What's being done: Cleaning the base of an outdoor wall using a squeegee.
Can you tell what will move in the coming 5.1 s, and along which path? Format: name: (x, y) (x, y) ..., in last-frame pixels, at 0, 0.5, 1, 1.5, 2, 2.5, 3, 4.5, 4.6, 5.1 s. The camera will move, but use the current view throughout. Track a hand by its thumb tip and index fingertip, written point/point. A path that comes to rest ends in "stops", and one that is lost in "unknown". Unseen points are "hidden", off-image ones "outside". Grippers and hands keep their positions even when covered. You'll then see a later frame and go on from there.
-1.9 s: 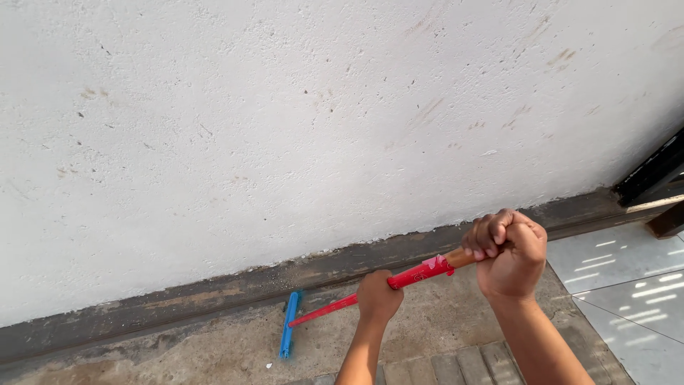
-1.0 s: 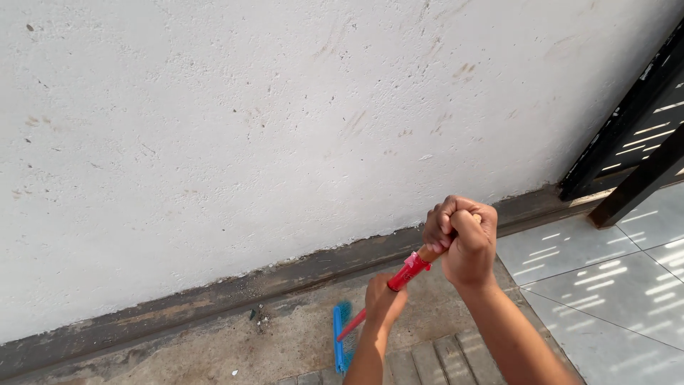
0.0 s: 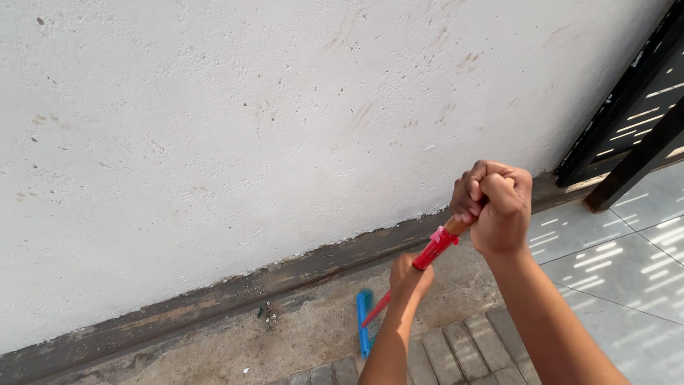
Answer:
blue broom with red and wooden handle: (423, 261) (386, 269) (366, 297) (388, 275) (324, 296) (368, 295) (338, 289) (323, 269) (317, 269) (302, 289)
left hand: (424, 261)/(424, 269) (388, 272)/(387, 282) (373, 297)/(373, 302) (402, 270)/(400, 283) (333, 296)/(334, 295) (383, 297)/(379, 309) (350, 293)/(349, 293) (347, 269)/(348, 275) (343, 266)/(344, 272) (324, 292)/(324, 293)
right hand: (482, 184)/(480, 200) (499, 183)/(494, 200) (425, 236)/(421, 249) (503, 187)/(494, 213) (381, 248)/(380, 261) (444, 219)/(435, 235) (388, 227)/(387, 240) (378, 184)/(367, 210) (348, 187)/(340, 209) (365, 217)/(358, 232)

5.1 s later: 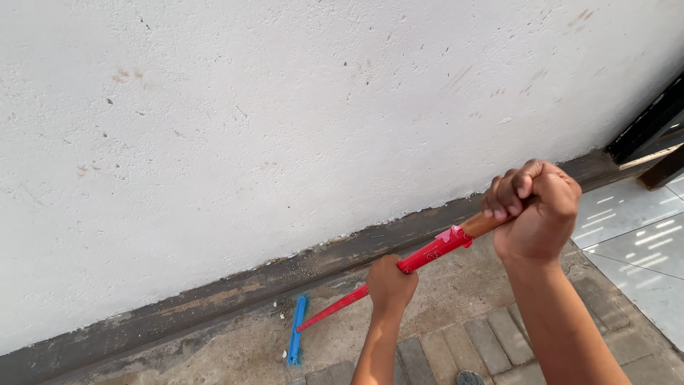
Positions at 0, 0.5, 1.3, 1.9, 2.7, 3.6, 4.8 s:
blue broom with red and wooden handle: (409, 264) (396, 272) (413, 251) (380, 267) (364, 265) (355, 266) (341, 287)
left hand: (408, 270)/(407, 272) (393, 272)/(392, 275) (407, 263)/(404, 258) (374, 277)/(371, 275) (365, 273)/(362, 274) (360, 271)/(360, 272) (345, 286)/(344, 289)
right hand: (533, 180)/(528, 195) (488, 210)/(486, 222) (514, 170)/(512, 179) (470, 197)/(470, 209) (452, 194)/(450, 207) (421, 189)/(417, 203) (422, 212)/(421, 229)

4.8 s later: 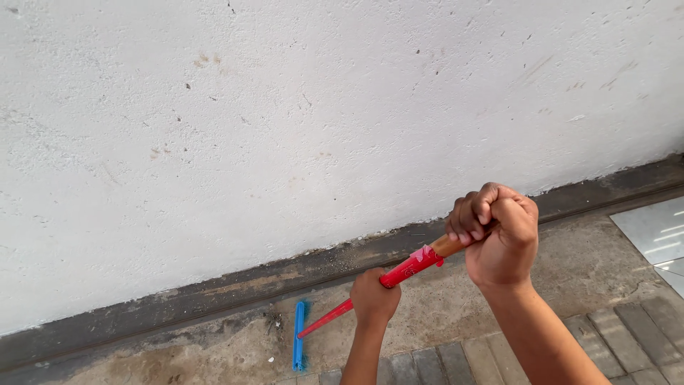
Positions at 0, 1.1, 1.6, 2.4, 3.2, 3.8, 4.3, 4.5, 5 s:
blue broom with red and wooden handle: (391, 279) (420, 283) (357, 311) (395, 271) (334, 305) (318, 294) (341, 275) (335, 272) (333, 264)
left hand: (389, 281)/(388, 284) (417, 273)/(413, 282) (361, 303)/(360, 304) (416, 258)/(414, 267) (344, 302)/(344, 306) (334, 289)/(334, 293) (358, 277)/(357, 281) (354, 276)/(353, 278) (345, 275)/(344, 278)
right hand: (488, 206)/(487, 222) (542, 204)/(539, 227) (420, 268)/(417, 285) (424, 164)/(417, 195) (391, 255)/(391, 272) (360, 238)/(355, 254) (428, 196)/(418, 217) (383, 205)/(377, 219) (406, 181)/(402, 192)

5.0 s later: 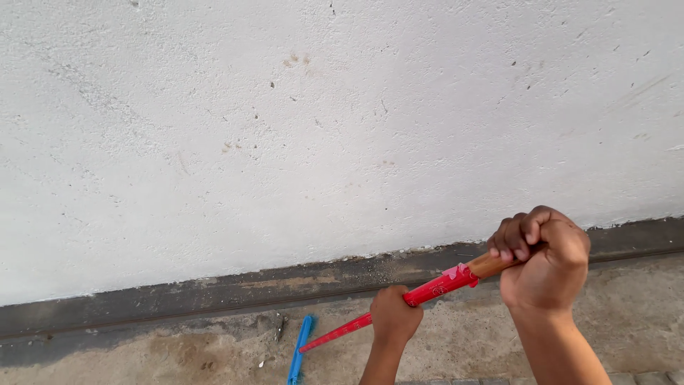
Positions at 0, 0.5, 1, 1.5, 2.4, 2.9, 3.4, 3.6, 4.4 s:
blue broom with red and wooden handle: (415, 296) (360, 313) (392, 296) (410, 306) (382, 317) (356, 328) (307, 338) (331, 315) (344, 301)
left hand: (413, 301)/(412, 304) (364, 314)/(361, 312) (396, 296)/(394, 296) (414, 308)/(411, 309) (389, 311)/(389, 316) (363, 321)/(361, 322) (320, 332)/(318, 331) (341, 312)/(340, 312) (355, 302)/(352, 307)
right hand: (542, 226)/(537, 240) (439, 280)/(440, 293) (486, 248)/(481, 262) (556, 251)/(547, 273) (479, 259)/(470, 277) (470, 295)/(466, 312) (364, 324)/(363, 339) (415, 281)/(409, 294) (426, 237)/(425, 258)

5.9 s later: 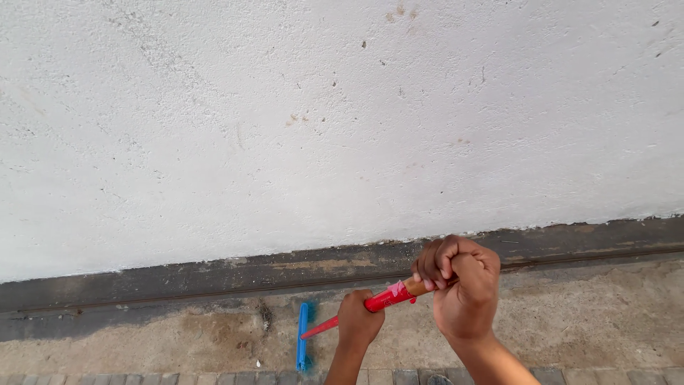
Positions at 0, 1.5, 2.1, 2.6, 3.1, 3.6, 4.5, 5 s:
blue broom with red and wooden handle: (375, 304) (298, 321) (294, 335) (293, 331) (260, 308) (310, 266) (453, 224) (585, 199)
left hand: (375, 306)/(373, 308) (310, 319)/(308, 317) (314, 324)/(313, 322) (316, 322)/(312, 324) (280, 310)/(275, 309) (328, 273)/(325, 273) (443, 243)/(436, 249) (566, 222)/(554, 228)
right hand: (452, 258)/(453, 275) (335, 316)/(335, 331) (344, 325)/(338, 344) (355, 314)/(347, 336) (315, 289)/(312, 306) (367, 238)/(359, 255) (626, 132)/(616, 148) outside

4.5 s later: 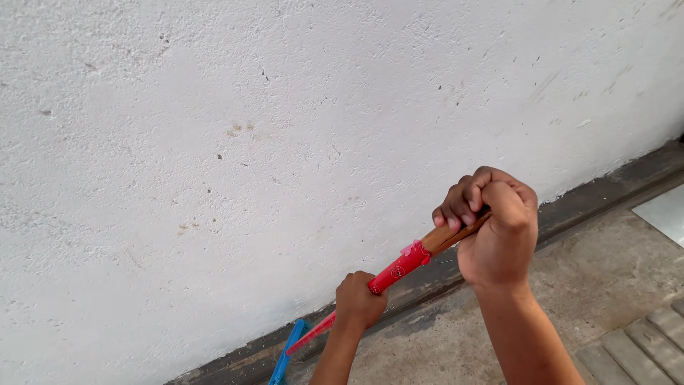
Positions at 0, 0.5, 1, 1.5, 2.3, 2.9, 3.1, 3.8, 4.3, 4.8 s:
blue broom with red and wooden handle: (381, 283) (478, 236) (468, 249) (445, 264) (395, 299) (475, 253) (452, 270) (430, 264) (344, 311) (389, 289)
left hand: (381, 292)/(377, 300) (474, 246)/(467, 254) (465, 261)/(460, 263) (435, 273)/(430, 278) (386, 309)/(382, 308) (473, 267)/(465, 274) (451, 282)/(446, 286) (439, 271)/(434, 271) (348, 315)/(345, 314) (407, 288)/(400, 291)
right hand: (484, 191)/(480, 207) (611, 128)/(592, 146) (551, 195)/(540, 209) (608, 198)/(599, 210) (481, 254)/(479, 266) (618, 194)/(599, 207) (531, 217)/(525, 234) (519, 206)/(511, 230) (401, 281)/(402, 298) (443, 252)/(432, 272)

